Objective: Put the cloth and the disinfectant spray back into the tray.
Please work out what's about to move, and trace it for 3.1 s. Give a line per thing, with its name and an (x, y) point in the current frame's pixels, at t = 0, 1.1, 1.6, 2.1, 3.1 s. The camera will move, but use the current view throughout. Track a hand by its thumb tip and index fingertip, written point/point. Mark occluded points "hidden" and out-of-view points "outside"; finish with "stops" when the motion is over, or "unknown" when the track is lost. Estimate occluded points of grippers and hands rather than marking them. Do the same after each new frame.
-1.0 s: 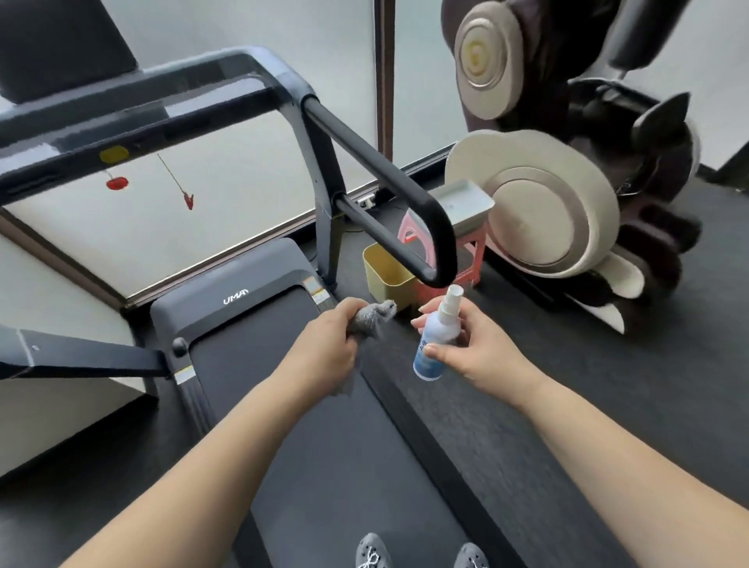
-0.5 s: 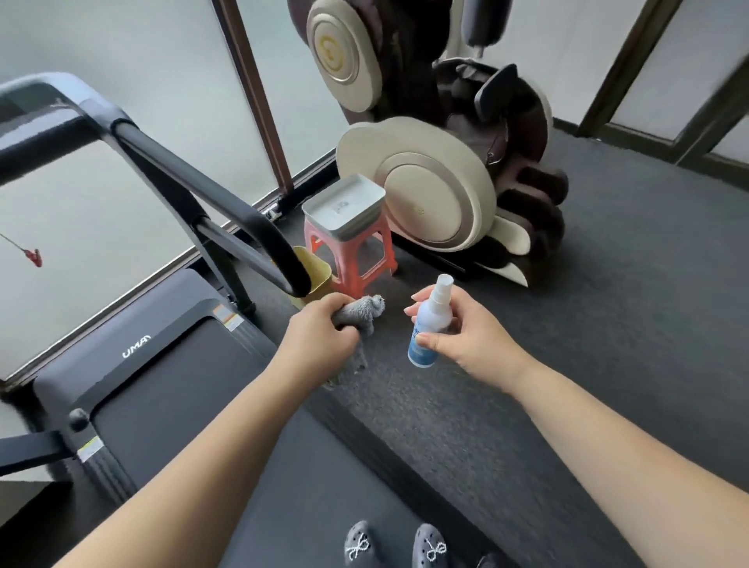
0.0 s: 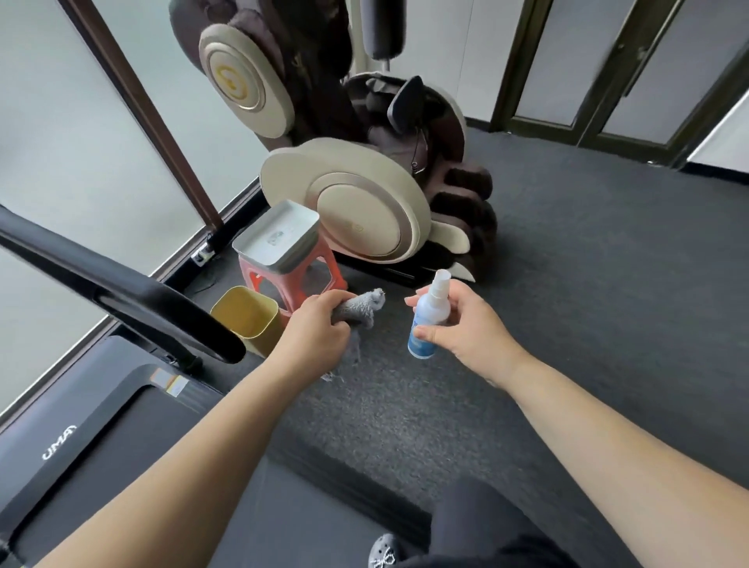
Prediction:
gray cloth: (356, 312) (364, 228) (302, 193) (252, 181) (230, 258)
white and blue spray bottle: (429, 316) (413, 218) (345, 178) (291, 163) (270, 225)
left hand: (340, 322)/(362, 298) (356, 234)/(360, 220) (298, 199)/(300, 186) (253, 189)/(253, 175) (230, 260)/(225, 254)
right hand: (414, 332)/(420, 296) (410, 228)/(402, 210) (343, 186)/(335, 171) (294, 172)/(283, 164) (273, 233)/(263, 224)

